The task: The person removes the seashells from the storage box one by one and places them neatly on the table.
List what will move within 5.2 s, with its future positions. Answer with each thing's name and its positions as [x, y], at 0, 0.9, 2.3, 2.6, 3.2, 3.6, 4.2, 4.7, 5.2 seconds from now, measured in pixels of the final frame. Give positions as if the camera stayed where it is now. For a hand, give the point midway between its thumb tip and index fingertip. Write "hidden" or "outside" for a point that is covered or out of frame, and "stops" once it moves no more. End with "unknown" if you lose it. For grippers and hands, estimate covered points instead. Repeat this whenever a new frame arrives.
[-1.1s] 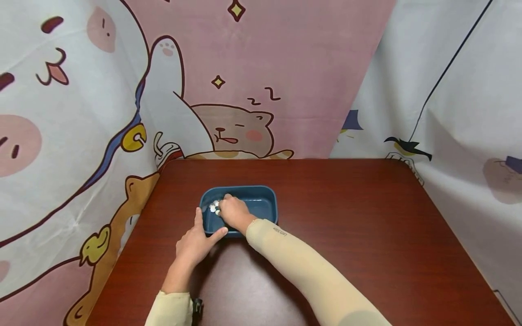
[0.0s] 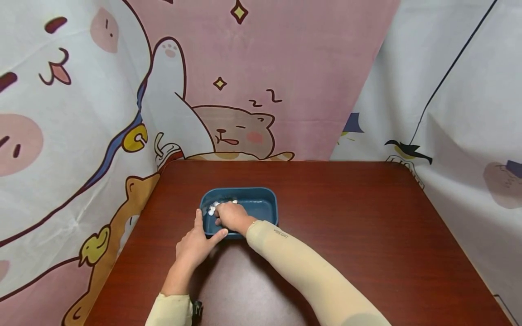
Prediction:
right hand: [221, 221] [227, 227] [273, 192] [261, 198] [253, 213] [258, 215] [260, 222] [258, 222] [248, 210]

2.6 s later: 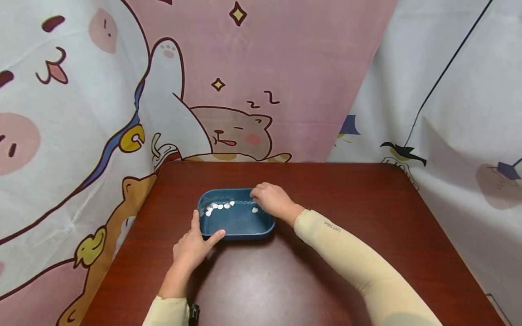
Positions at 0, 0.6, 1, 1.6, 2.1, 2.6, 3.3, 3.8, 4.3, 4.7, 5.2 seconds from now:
right hand: [258, 198] [251, 214] [256, 215] [257, 222] [255, 222] [246, 210] [267, 185] [267, 184] [280, 190] stops

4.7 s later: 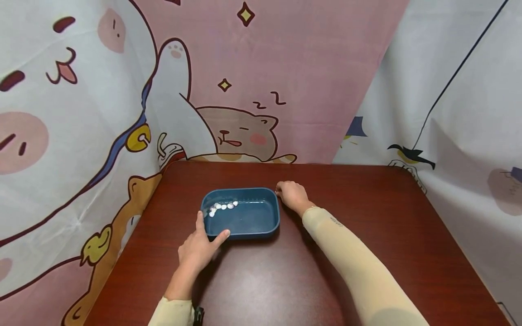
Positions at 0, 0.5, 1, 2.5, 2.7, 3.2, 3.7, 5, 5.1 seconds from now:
right hand: [282, 193] [282, 192] [278, 192] [249, 224] [251, 227] [253, 235] [253, 240] [237, 234] [233, 234]

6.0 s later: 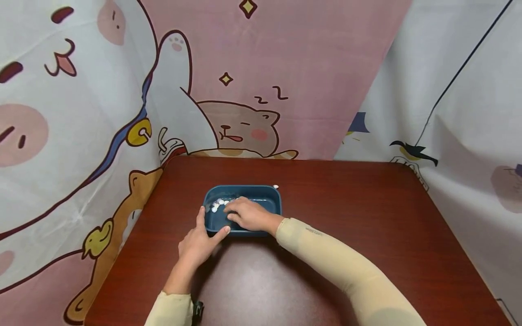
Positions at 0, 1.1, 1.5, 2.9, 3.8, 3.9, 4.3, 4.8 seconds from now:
right hand: [230, 215] [240, 204] [276, 177] [293, 185] stops

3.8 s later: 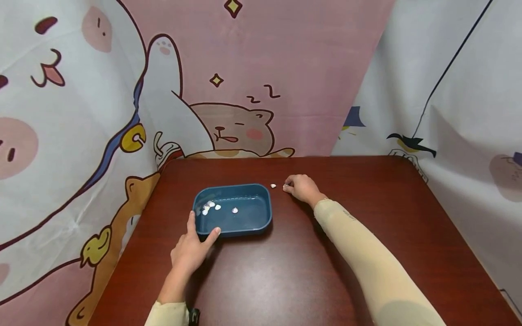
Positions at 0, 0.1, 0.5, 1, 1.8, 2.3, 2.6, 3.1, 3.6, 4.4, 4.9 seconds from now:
right hand: [290, 186] [290, 186] [289, 186] [288, 184] [235, 218] stops

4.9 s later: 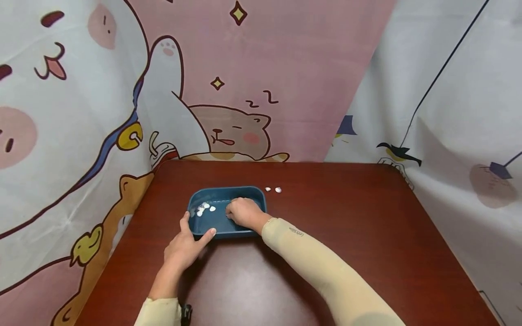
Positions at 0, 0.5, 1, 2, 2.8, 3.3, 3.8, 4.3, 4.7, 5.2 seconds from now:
small white seashell: [228, 213] hidden hidden [288, 192] stops
right hand: [232, 216] [270, 190] [300, 201] [293, 194] [291, 194] [276, 180] [241, 226] [254, 226] [252, 228] [240, 215]

